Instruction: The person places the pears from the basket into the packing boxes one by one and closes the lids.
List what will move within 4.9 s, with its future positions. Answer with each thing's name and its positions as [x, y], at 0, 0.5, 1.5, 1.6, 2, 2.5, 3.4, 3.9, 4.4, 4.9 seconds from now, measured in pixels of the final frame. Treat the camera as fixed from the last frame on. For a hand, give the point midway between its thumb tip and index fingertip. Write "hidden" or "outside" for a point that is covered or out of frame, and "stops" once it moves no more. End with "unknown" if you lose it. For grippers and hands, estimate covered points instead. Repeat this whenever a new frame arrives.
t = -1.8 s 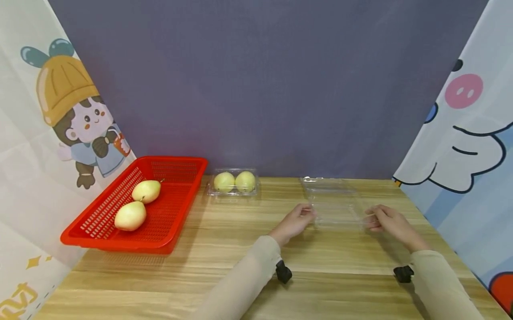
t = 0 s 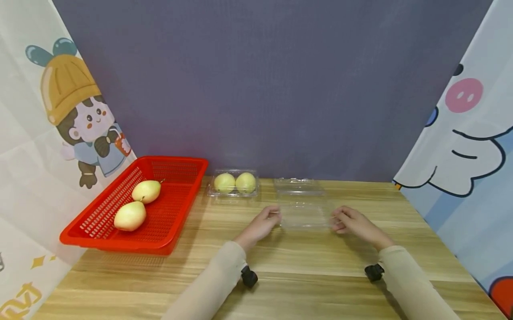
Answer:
clear plastic clamshell box: [303, 204] [296, 206] [291, 209] stops
left hand: [283, 213] [277, 214] [270, 219] [270, 220] [270, 221] [269, 220] [268, 220] [266, 218] [264, 208] [262, 204]
right hand: [337, 216] [330, 217] [325, 223] [324, 223] [325, 217] [323, 210] [320, 215] stops

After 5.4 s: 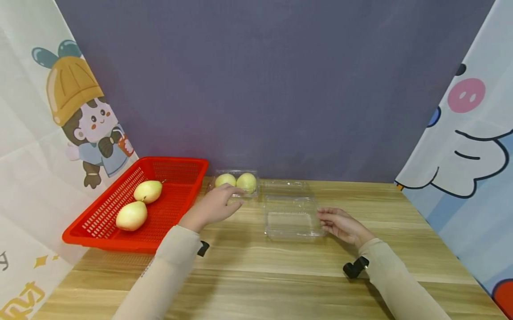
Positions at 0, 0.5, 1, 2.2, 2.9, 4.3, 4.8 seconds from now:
left hand: [245, 198] [221, 189] [198, 184] [155, 187] [143, 196] [138, 212] [140, 215]

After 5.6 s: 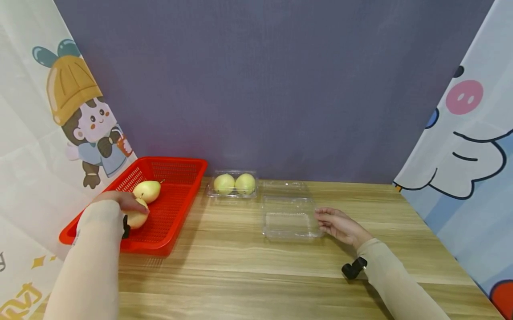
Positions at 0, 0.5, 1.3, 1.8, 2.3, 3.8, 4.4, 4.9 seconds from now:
yellow pear: [135, 214] [136, 206] [139, 197] [149, 191] [162, 186] [203, 190] [227, 193] [240, 200]
left hand: [138, 208] [141, 199] [146, 189] [156, 186] [170, 183] [212, 187] [235, 192] [249, 198]

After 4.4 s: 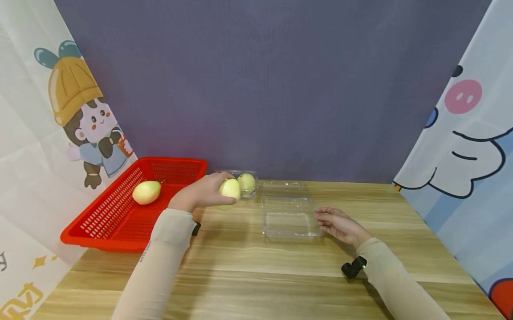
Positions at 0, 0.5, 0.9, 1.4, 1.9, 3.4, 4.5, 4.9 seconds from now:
yellow pear: [228, 193] [240, 199] [255, 206] [272, 209] [285, 212] [301, 219] stops
left hand: [236, 192] [249, 197] [265, 203] [281, 206] [295, 207] [309, 213] [308, 214] [304, 210]

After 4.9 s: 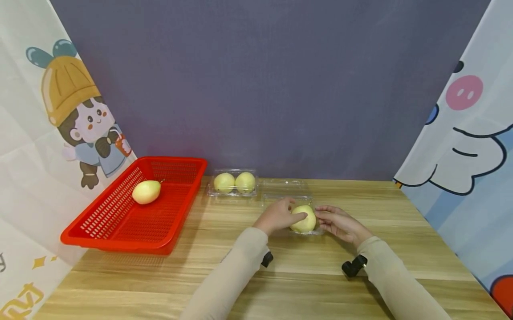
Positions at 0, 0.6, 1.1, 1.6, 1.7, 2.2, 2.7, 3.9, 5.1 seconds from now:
left hand: [304, 209] [298, 206] [284, 195] [269, 184] [264, 182] [240, 171] [211, 166] [165, 178] [152, 188]

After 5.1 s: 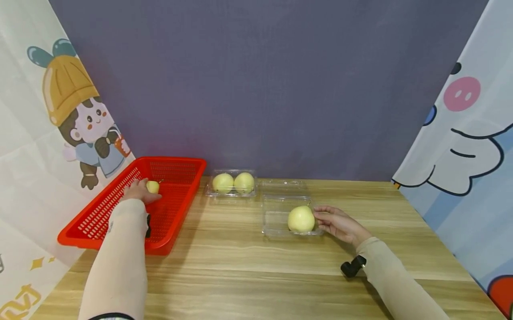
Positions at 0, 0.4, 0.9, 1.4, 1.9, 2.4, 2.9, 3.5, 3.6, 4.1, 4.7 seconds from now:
yellow pear: [148, 190] [148, 192] [150, 197] [155, 204] [159, 208] [160, 209] [158, 210] [160, 206] [160, 204] [161, 194] [163, 188]
left hand: [152, 189] [150, 192] [151, 198] [159, 201] [165, 203] [164, 203] [164, 201] [166, 201] [166, 199] [170, 192] [172, 186]

